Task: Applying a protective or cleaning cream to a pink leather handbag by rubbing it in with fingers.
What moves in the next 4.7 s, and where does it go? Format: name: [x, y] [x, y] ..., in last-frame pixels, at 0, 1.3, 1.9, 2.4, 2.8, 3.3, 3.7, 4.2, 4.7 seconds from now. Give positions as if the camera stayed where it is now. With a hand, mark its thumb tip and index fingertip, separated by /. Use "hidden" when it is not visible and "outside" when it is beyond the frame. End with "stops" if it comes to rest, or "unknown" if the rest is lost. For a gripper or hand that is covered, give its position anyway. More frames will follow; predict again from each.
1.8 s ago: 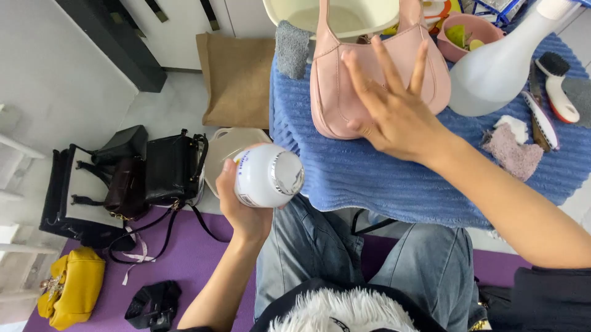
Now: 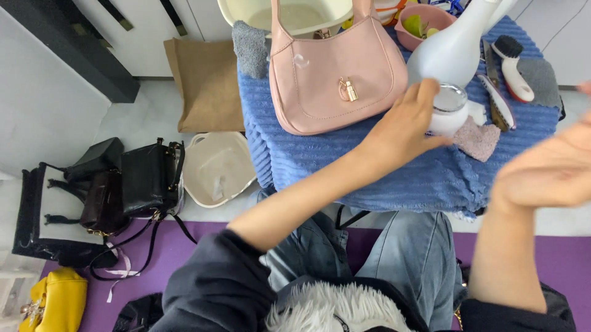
pink leather handbag: [338, 74] [335, 88] [337, 84] stops
white vitamin E cream jar: [446, 112] [428, 116] stops
left hand: [446, 143]/[438, 92] [287, 100]/[276, 75] [287, 99]/[278, 75] [289, 104]/[278, 76] [286, 100]/[278, 74] [287, 102]/[279, 74] [288, 107]/[278, 76] [286, 102]/[278, 74] [283, 100]/[277, 75]
right hand: outside [295, 123]/[316, 53] [292, 152]/[304, 82] [282, 144]/[305, 75] [286, 133]/[312, 68] [280, 146]/[302, 80] [277, 158]/[291, 91] [283, 148]/[310, 78] [279, 150]/[315, 75]

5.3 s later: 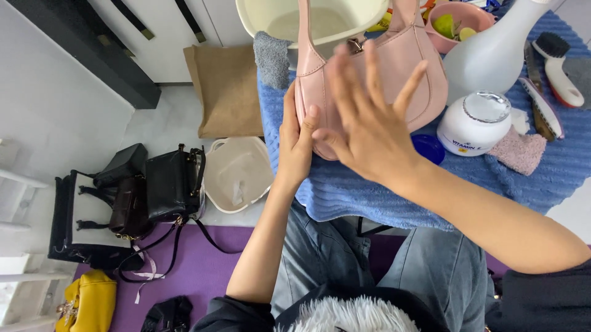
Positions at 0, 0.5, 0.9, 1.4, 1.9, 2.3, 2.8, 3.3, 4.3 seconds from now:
pink leather handbag: [370, 89] [372, 93] [373, 94] [373, 95] [371, 91] [370, 90] [370, 94] [373, 97] [350, 92]
left hand: [313, 111]/[301, 80] [316, 113]/[304, 80] [316, 115]/[304, 80] [316, 116]/[304, 81] [313, 113]/[303, 82] [313, 114]/[301, 82] [313, 118]/[300, 84] [317, 122]/[303, 85] [303, 118]/[282, 85]
right hand: [312, 134]/[338, 63] [313, 141]/[353, 72] [318, 137]/[357, 71] [306, 152]/[338, 83] [312, 147]/[333, 85] [310, 144]/[343, 83] [309, 149]/[346, 81] [317, 154]/[355, 84] [310, 150]/[332, 92]

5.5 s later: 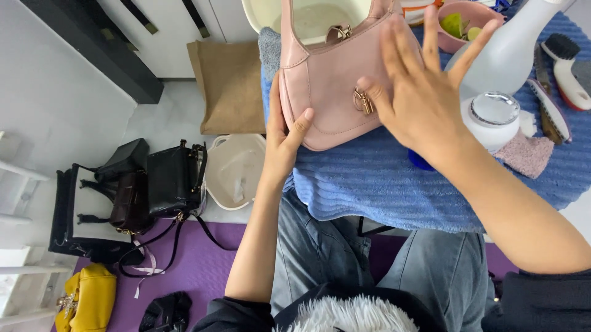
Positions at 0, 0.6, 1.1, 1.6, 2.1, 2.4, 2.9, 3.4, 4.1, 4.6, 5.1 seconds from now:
pink leather handbag: [349, 83] [354, 87] [359, 87] [356, 84] [360, 83] [358, 85] [358, 85] [359, 84] stops
right hand: [355, 85]/[390, 29] [496, 78]/[498, 48] [500, 106]/[500, 84] [523, 100]/[530, 69] [336, 166]/[341, 113] [339, 162]/[344, 111] [343, 157]/[345, 116] [337, 152]/[339, 102] [331, 145]/[342, 95] [337, 153]/[336, 104] [333, 169]/[335, 117]

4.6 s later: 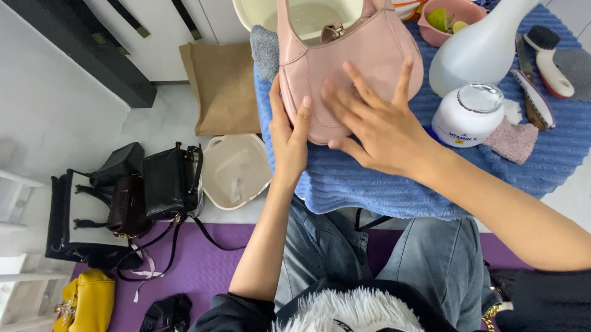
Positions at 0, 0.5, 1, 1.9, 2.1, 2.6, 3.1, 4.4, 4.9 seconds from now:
pink leather handbag: [351, 77] [354, 79] [354, 80] [354, 78] [353, 77] [352, 78] [354, 75] [354, 80] [351, 95]
left hand: [307, 104]/[284, 74] [308, 104]/[285, 73] [307, 104]/[286, 73] [305, 104]/[286, 73] [304, 105]/[285, 74] [304, 104]/[283, 72] [302, 105]/[283, 72] [306, 109]/[283, 77] [286, 107]/[286, 84]
right hand: [331, 145]/[328, 97] [327, 161]/[327, 110] [329, 160]/[338, 108] [321, 149]/[345, 103] [319, 166]/[326, 104] [328, 146]/[328, 106] [318, 158]/[321, 107] [406, 134]/[404, 122] [473, 109]/[481, 63]

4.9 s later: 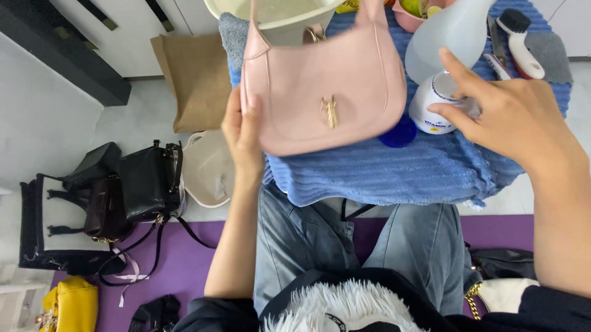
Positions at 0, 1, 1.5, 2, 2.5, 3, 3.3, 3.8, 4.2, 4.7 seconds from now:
pink leather handbag: [322, 90] [311, 111] [305, 114] [302, 120] [304, 117] [304, 116] [306, 117] stops
left hand: [256, 105]/[256, 81] [248, 124]/[242, 95] [244, 133]/[234, 105] [244, 141]/[230, 111] [241, 141]/[230, 105] [236, 133]/[230, 106] [238, 132]/[233, 105] [238, 134]/[233, 108] [234, 136]/[230, 111] [238, 148]/[229, 119]
right hand: [443, 100]/[448, 53] [365, 185]/[353, 134] [372, 175]/[370, 114] [366, 188]/[356, 127] [351, 180]/[346, 115] [346, 164]/[349, 100] [347, 163]/[337, 101] [360, 179]/[363, 110] [337, 212]/[336, 148] [307, 220]/[306, 160]

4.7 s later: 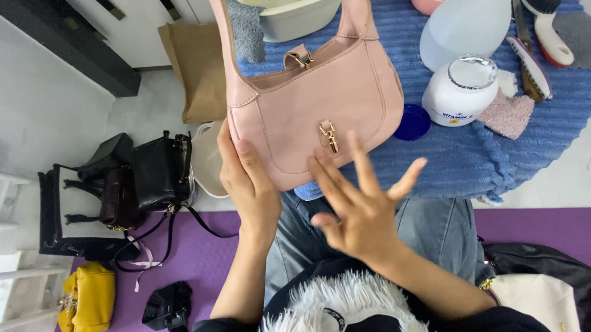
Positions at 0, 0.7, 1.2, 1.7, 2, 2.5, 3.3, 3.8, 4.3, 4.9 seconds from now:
left hand: [242, 144]/[234, 113] [250, 142]/[241, 115] [246, 142]/[237, 117] [247, 145]/[237, 117] [248, 145]/[238, 118] [248, 146]/[236, 119] [252, 147]/[239, 118] [254, 147]/[241, 119] [253, 148]/[239, 119] [252, 152]/[240, 125]
right hand: [315, 219]/[315, 155] [468, 63]/[480, 38] [404, 153]/[389, 119] [375, 164]/[365, 129] [359, 171]/[350, 135] [363, 156]/[353, 124] [376, 150]/[371, 121] [364, 150]/[364, 119] [322, 189]/[337, 145] [308, 207]/[297, 174]

